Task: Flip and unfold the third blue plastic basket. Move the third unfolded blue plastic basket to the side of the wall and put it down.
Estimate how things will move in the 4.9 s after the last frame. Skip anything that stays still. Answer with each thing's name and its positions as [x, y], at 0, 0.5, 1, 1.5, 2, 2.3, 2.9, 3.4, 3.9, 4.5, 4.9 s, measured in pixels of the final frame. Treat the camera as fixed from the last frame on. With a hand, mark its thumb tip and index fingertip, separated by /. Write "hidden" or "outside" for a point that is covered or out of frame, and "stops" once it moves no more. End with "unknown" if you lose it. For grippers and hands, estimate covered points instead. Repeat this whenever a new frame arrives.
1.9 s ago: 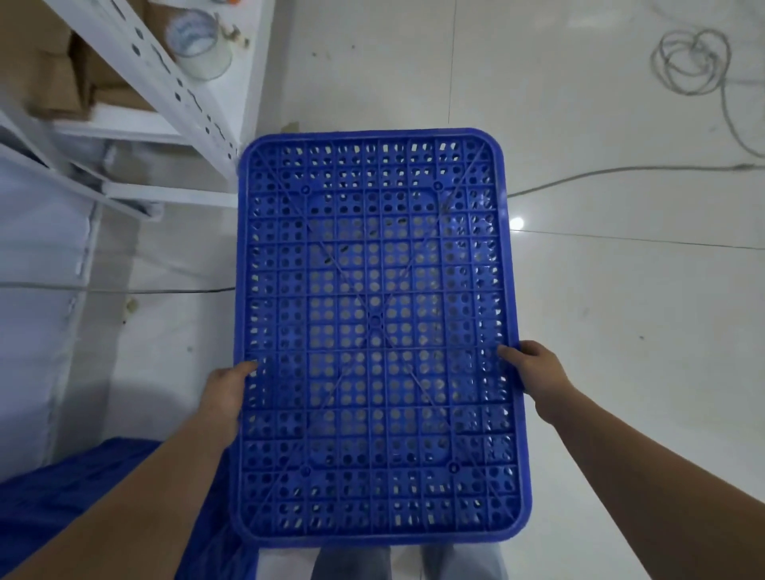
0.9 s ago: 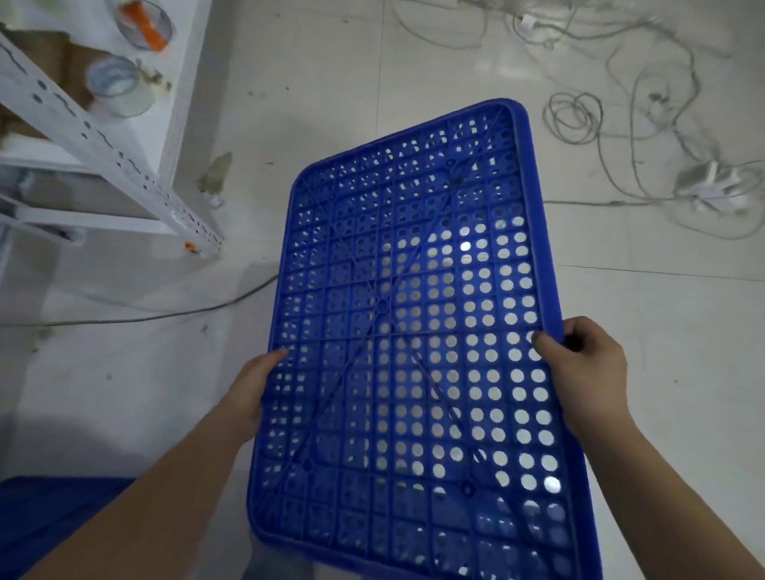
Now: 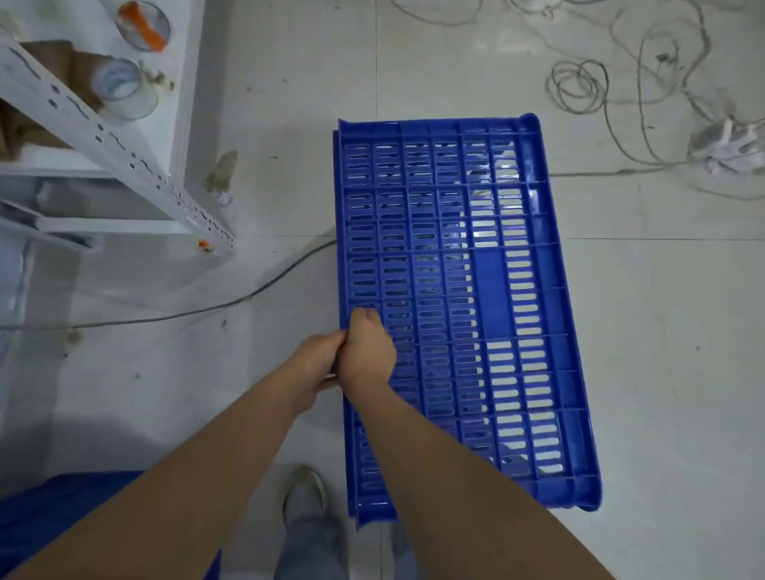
blue plastic basket: [460, 317] [455, 321] [455, 315] [372, 318] [406, 315] [421, 299] [384, 308] [384, 330] [385, 330] [386, 345] [425, 348]
left hand: [349, 332]/[365, 341] [370, 345]/[343, 301] [354, 360]/[335, 306] [270, 338]/[256, 329] [340, 208]/[312, 234] [314, 279]/[311, 288] [312, 409]/[308, 406] [300, 458]/[301, 472] [235, 335]/[205, 337] [223, 326]/[219, 338] outside
right hand: [362, 332]/[351, 329] [535, 304]/[554, 284] [530, 311]/[542, 310] [438, 324]/[447, 320] [407, 353]/[426, 355] [438, 409]/[440, 390] [453, 463]/[428, 433] [421, 465]/[412, 439] [552, 332]/[572, 315] [569, 336]/[574, 342] outside

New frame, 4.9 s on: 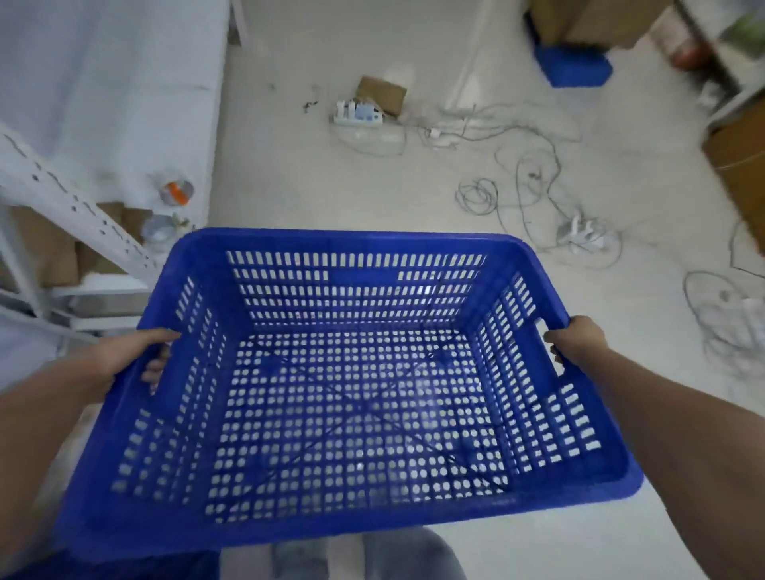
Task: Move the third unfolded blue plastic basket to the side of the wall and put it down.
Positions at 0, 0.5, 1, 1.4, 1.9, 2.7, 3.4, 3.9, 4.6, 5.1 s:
blue plastic basket: [356, 389] [305, 345] hidden hidden hidden hidden hidden hidden hidden hidden
left hand: [175, 334]/[154, 353] outside unknown
right hand: [546, 338]/[555, 339] outside outside unknown

